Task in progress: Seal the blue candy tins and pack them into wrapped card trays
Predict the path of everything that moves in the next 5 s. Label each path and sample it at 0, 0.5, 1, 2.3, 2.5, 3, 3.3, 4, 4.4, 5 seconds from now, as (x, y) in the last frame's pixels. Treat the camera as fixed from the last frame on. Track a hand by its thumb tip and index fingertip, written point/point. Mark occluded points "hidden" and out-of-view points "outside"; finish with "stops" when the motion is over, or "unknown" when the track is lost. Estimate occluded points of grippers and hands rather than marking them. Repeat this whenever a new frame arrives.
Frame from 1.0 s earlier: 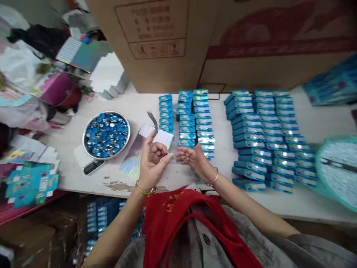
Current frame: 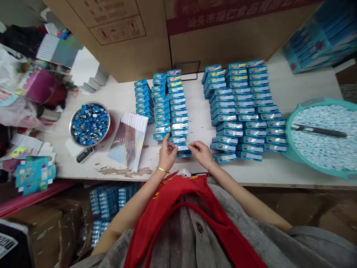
row of blue candy tins: (178, 112) (178, 112) (178, 112) (178, 112) (178, 112) (178, 112) (178, 112) (175, 119) (181, 117) (207, 120)
holographic seal sticker: (182, 147) (180, 139) (180, 139) (186, 153) (186, 154) (185, 154) (182, 154) hidden hidden hidden
left hand: (178, 147)/(170, 133) (176, 146)/(169, 132) (177, 145)/(164, 132) (181, 153)/(181, 155) (181, 154)/(178, 154) (181, 154)/(171, 152) (180, 157)/(169, 148) (180, 158)/(181, 138) (189, 155)/(189, 138) (218, 155)/(217, 135)
right hand: (187, 146)/(188, 147) (188, 144)/(186, 138) (187, 145)/(189, 136) (195, 153)/(193, 157) (194, 153)/(193, 157) (189, 161)/(188, 152) (188, 149)/(195, 139) (162, 81)/(163, 73) (167, 83)/(168, 75) (187, 81)/(189, 72)

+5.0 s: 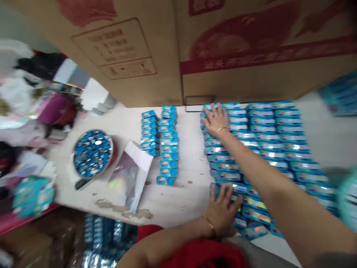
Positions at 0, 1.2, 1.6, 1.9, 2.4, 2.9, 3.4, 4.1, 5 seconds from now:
holographic sticker sheet: (129, 176) (124, 196) (113, 222) outside outside (158, 205) (160, 162) (159, 156) (159, 150)
row of blue candy tins: (224, 164) (222, 155) stops
holographic seal sticker: hidden hidden hidden hidden hidden hidden hidden (166, 128) (168, 106)
left hand: (241, 226)/(241, 197) (111, 168)/(117, 166) (74, 207)/(88, 190) outside/(68, 267) outside (145, 176)/(140, 163) (162, 132)/(162, 126) (172, 135)/(172, 137) (164, 106)/(162, 107)
right hand: (203, 119)/(206, 108) (120, 192)/(130, 166) (142, 194)/(158, 158) outside/(55, 232) outside/(118, 261) (164, 178)/(172, 180) (169, 128)/(173, 133) (172, 124)/(173, 130) (172, 105)/(175, 111)

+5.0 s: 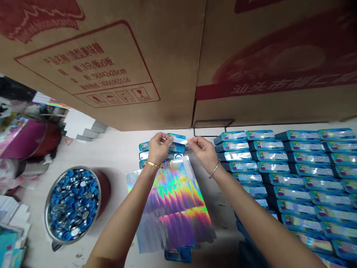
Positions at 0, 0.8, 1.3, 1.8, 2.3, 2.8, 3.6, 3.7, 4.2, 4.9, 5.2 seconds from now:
holographic sticker sheet: (170, 205) (170, 205) (170, 205) (171, 207) (173, 213) (172, 218) (177, 214) (177, 214) (177, 214) (181, 233) (185, 238)
holographic seal sticker: hidden hidden hidden hidden hidden (187, 186) (179, 148) stops
left hand: (173, 138)/(170, 140) (172, 137)/(170, 136) (172, 138)/(173, 139) (180, 163)/(183, 162) (183, 176)/(183, 170) (189, 191)/(191, 193) (171, 147)/(170, 150) (171, 148)/(171, 150) (173, 149)/(162, 141) (182, 185)/(185, 178) (185, 192)/(189, 187)
right hand: (187, 141)/(190, 146) (186, 138)/(188, 143) (189, 146)/(184, 142) (189, 161)/(191, 168) (192, 167)/(194, 173) (191, 171)/(193, 177) (187, 145)/(190, 151) (187, 145)/(189, 151) (187, 151)/(183, 148) (196, 182)/(198, 187) (195, 183)/(197, 187)

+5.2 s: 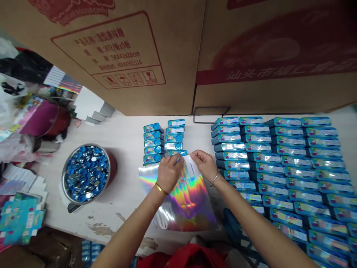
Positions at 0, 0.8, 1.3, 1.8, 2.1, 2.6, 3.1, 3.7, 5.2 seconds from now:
holographic sticker sheet: (178, 194) (178, 192) (178, 192) (178, 192) (178, 192) (178, 192) (177, 206) (176, 206) (173, 203)
holographic seal sticker: hidden (172, 146) (178, 136) stops
holographic seal sticker: hidden hidden hidden hidden hidden hidden hidden (180, 176) (177, 146)
left hand: (181, 163)/(184, 160) (168, 146)/(164, 149) (173, 137)/(169, 140) (171, 137)/(171, 139) (171, 138)/(166, 134) (172, 150)/(175, 145) (179, 174)/(180, 169) (179, 181)/(180, 174) (171, 146)/(168, 145)
right hand: (189, 155)/(191, 160) (189, 140)/(185, 137) (191, 132)/(189, 138) (184, 136)/(186, 142) (185, 138)/(185, 138) (185, 152)/(184, 147) (188, 169)/(190, 173) (188, 168)/(189, 174) (185, 146)/(186, 148)

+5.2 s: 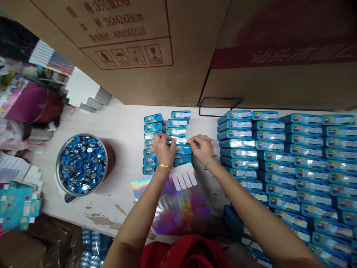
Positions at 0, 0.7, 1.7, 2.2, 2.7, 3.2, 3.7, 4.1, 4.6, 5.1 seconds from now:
holographic sticker sheet: (174, 199) (176, 206) (176, 201) (176, 201) (176, 201) (176, 203) (171, 209) (180, 209) (188, 206) (190, 213)
holographic seal sticker: hidden (170, 171) (178, 173) (185, 149) stops
holographic seal sticker: hidden hidden hidden hidden hidden hidden hidden hidden (187, 192) (190, 202)
left hand: (173, 139)/(170, 138) (166, 165)/(170, 161) (170, 173)/(164, 176) (179, 148)/(178, 152) (179, 149)/(170, 142) (170, 174)/(171, 166) (172, 199)/(173, 188) (182, 192)/(185, 188) (185, 194)/(189, 191) (182, 205)/(176, 205)
right hand: (189, 139)/(189, 142) (174, 173)/(173, 167) (188, 179)/(187, 177) (197, 152)/(194, 157) (195, 157)/(190, 150) (198, 162)/(191, 153) (178, 201)/(174, 191) (198, 189)/(199, 190) (205, 183)/(205, 186) (206, 199)/(202, 183)

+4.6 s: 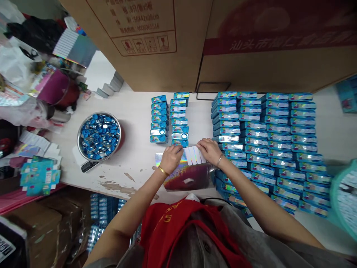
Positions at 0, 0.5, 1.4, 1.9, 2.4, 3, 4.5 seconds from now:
holographic sticker sheet: (184, 168) (185, 172) (185, 172) (185, 172) (186, 182) stops
holographic seal sticker: (183, 153) (184, 146) (182, 130) stops
holographic seal sticker: hidden hidden hidden hidden hidden (181, 174) (182, 135)
left hand: (181, 152)/(184, 152) (178, 143)/(174, 146) (178, 128)/(172, 124) (181, 131)/(179, 126) (180, 162)/(182, 160) (181, 185)/(182, 184) (177, 135)/(167, 128)
right hand: (197, 145)/(197, 149) (196, 146)/(194, 140) (191, 129)/(190, 128) (188, 139)/(188, 136) (188, 161)/(188, 166) (187, 161)/(188, 165) (191, 140)/(187, 136)

